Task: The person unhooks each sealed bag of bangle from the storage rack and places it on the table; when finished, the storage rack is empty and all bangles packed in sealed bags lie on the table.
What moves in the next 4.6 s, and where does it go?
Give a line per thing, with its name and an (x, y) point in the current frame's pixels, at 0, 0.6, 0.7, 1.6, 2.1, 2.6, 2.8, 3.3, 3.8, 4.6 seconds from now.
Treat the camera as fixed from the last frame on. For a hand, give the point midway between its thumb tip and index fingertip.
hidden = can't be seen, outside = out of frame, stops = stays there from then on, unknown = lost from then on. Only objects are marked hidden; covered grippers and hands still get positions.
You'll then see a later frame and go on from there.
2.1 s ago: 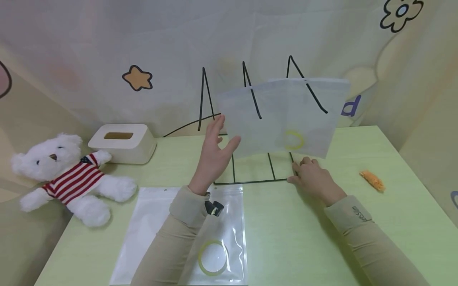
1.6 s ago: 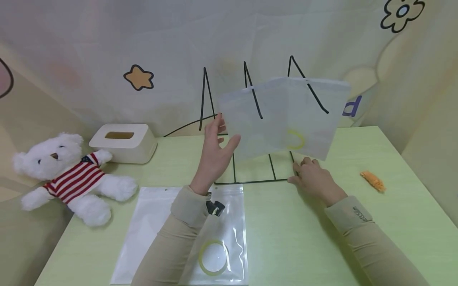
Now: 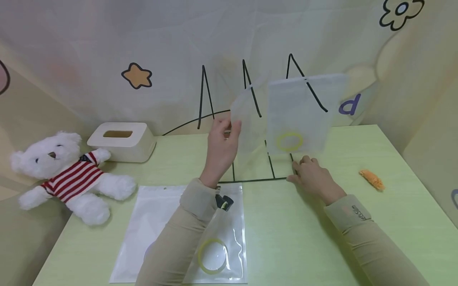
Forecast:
sealed bag with pale white bangle: (249, 121) (248, 126) (248, 126) (250, 131) (250, 133) (251, 134) (251, 135) (252, 138) (252, 142) (251, 145)

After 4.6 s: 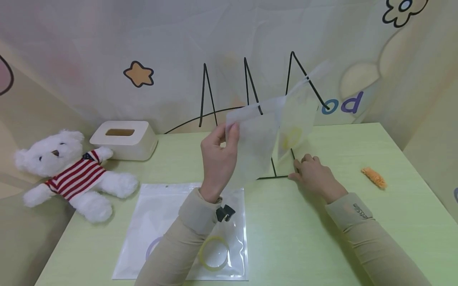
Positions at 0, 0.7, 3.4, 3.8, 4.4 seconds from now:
sealed bag with pale white bangle: (253, 143) (256, 146) (276, 190) (272, 180) (271, 194)
left hand: (241, 125) (240, 126) (257, 161) (251, 155) (247, 164)

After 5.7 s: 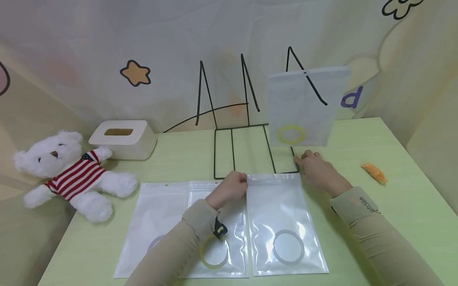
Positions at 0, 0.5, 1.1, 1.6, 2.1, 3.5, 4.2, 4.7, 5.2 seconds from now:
left hand: (247, 184) (247, 177) (246, 178) (249, 178) (243, 170) (225, 164) unknown
right hand: (295, 161) (295, 161) (295, 160) (295, 161) (296, 160) (294, 161) (294, 161) (296, 163) (306, 152)

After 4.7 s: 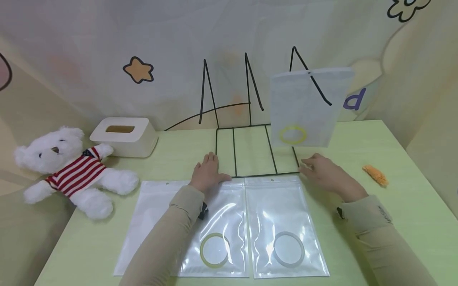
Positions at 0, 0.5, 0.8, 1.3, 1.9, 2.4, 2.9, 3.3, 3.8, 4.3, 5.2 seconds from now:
sealed bag with yellow bangle: (308, 108) (308, 108) (308, 108) (308, 108) (308, 108) (308, 108) (309, 109) (310, 110) (312, 111) (312, 113) (319, 121)
right hand: (298, 163) (308, 153) (318, 136) (341, 107) (347, 89) (346, 87) (344, 87) (342, 88) (343, 87) (341, 89) (349, 94)

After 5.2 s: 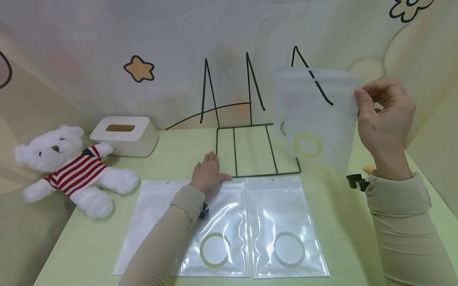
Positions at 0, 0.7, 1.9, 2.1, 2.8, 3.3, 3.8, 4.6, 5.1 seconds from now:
sealed bag with yellow bangle: (320, 121) (327, 128) (334, 138) (336, 139) (340, 143) (349, 150) (354, 166) (360, 168) (357, 180)
right hand: (351, 94) (360, 96) (369, 103) (371, 104) (378, 108) (386, 113) (386, 130) (391, 131) (387, 138)

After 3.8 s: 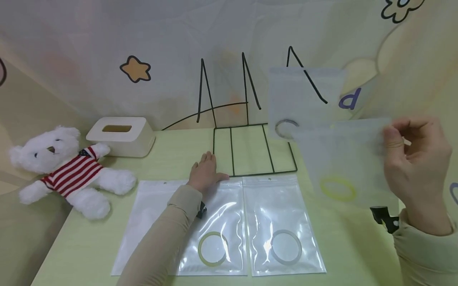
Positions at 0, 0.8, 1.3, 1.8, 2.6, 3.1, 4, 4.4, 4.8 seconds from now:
sealed bag with yellow bangle: (348, 164) (354, 165) (351, 177) (347, 193) (349, 208) (346, 212) (347, 220) stops
right hand: (379, 128) (383, 129) (380, 135) (370, 148) (358, 159) (357, 163) (355, 170) stops

